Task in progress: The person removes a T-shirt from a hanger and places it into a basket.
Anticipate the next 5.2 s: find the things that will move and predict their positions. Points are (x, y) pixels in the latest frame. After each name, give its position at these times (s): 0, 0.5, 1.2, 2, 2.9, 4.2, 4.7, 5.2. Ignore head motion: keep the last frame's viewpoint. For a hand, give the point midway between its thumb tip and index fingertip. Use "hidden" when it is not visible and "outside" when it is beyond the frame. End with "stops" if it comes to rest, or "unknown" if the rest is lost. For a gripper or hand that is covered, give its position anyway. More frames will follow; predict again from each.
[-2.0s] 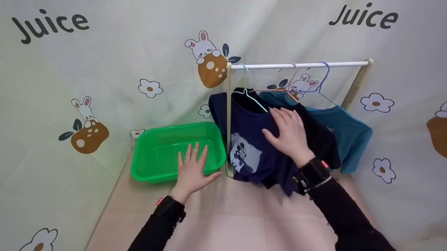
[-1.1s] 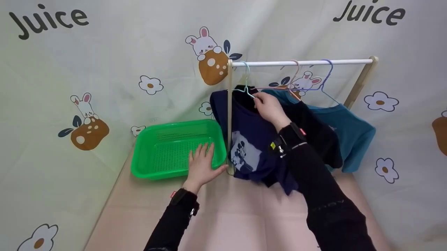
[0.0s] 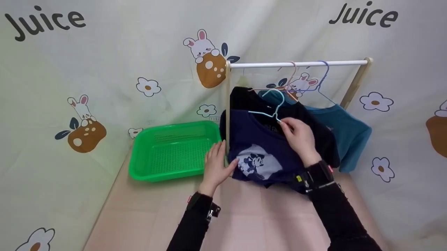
navy blue T-shirt: (262, 150) (264, 163) (269, 171) (267, 172) (267, 172) (260, 181) stops
light blue wire hanger: (275, 116) (276, 146) (279, 162) (281, 165) (284, 156) (276, 135) (289, 118) (282, 97)
left hand: (228, 152) (228, 156) (232, 156) (236, 163) (215, 158) (226, 177) (217, 184) (214, 190)
right hand: (278, 124) (280, 154) (288, 170) (289, 170) (294, 161) (286, 146) (298, 128) (291, 105)

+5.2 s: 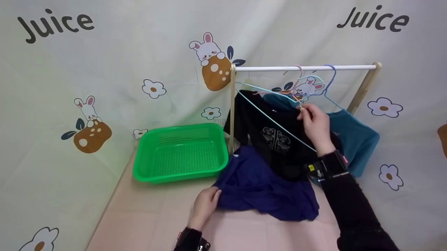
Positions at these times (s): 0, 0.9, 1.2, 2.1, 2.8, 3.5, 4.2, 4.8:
navy blue T-shirt: (262, 188) (262, 189) (263, 188) (260, 188) (258, 187) (259, 188) (255, 174) (214, 136)
light blue wire hanger: (288, 101) (265, 95) stops
left hand: (217, 194) (218, 197) (219, 195) (242, 189) (243, 198) (230, 192) (222, 152) (183, 106)
right hand: (297, 109) (270, 96) (267, 103) (278, 134) (282, 166) (287, 173) (297, 168) (314, 157)

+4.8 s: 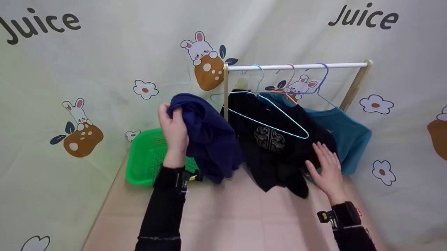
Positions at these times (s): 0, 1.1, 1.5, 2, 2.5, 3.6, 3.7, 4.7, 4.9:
navy blue T-shirt: (207, 137) (183, 150) (180, 146) (177, 149) stops
pink wire hanger: (286, 94) (286, 94) (286, 94) (286, 94) (286, 94) (285, 93) (285, 93) (298, 93) (300, 103)
left hand: (175, 107) (173, 132) (179, 152) (189, 164) (199, 172) (228, 197) (228, 197) (240, 195) (238, 195)
right hand: (308, 155) (314, 146) (310, 134) (303, 124) (298, 112) (283, 96) (283, 96) (300, 96) (303, 104)

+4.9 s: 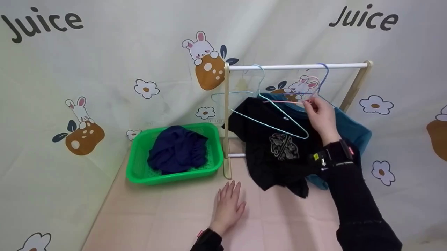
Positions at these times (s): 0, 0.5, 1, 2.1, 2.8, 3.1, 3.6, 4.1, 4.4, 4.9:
black T-shirt: (283, 148) (284, 157) (283, 167) (277, 174) (272, 181) (271, 180) (272, 179) (269, 180) (267, 180) (266, 182)
pink wire hanger: (300, 103) (310, 121) (308, 146) (275, 185) (274, 188) (276, 187) (283, 180) (280, 169) (277, 162) (280, 145)
left hand: (239, 194) (234, 194) (232, 189) (234, 187) (237, 201) (235, 198) (221, 185) (224, 188) (228, 192) (230, 198)
right hand: (303, 104) (315, 122) (313, 149) (279, 186) (280, 188) (283, 187) (294, 180) (291, 171) (288, 165) (292, 151)

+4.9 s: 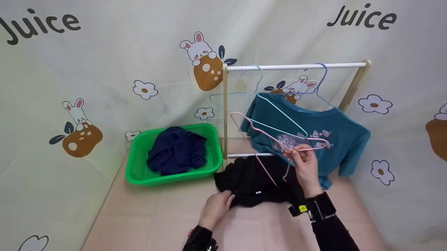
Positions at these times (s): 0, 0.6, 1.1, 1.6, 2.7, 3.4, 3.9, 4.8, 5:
pink wire hanger: (279, 145) (290, 126) (283, 117) (267, 96) (252, 88) (250, 94) stops
left hand: (229, 199) (222, 202) (215, 198) (212, 194) (207, 193) (220, 189) (232, 189) (234, 193) (233, 195)
right hand: (292, 151) (307, 138) (297, 120) (272, 94) (251, 86) (255, 107) (262, 123) (273, 157) (276, 162)

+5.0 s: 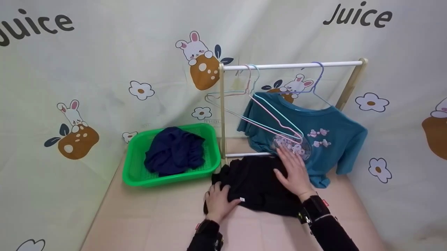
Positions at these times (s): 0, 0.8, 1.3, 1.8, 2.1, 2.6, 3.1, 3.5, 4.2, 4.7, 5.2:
black T-shirt: (258, 187) (264, 186) (227, 167) (182, 128) (166, 119) (182, 145) stops
left hand: (232, 195) (227, 175) (202, 139) (142, 93) (137, 84) (174, 136) (182, 167) (186, 178) (185, 181) (186, 181) (197, 187)
right hand: (273, 161) (293, 170) (302, 171) (308, 172) (309, 173) (309, 174) (310, 176) (312, 173) (320, 134) (318, 106) (311, 99)

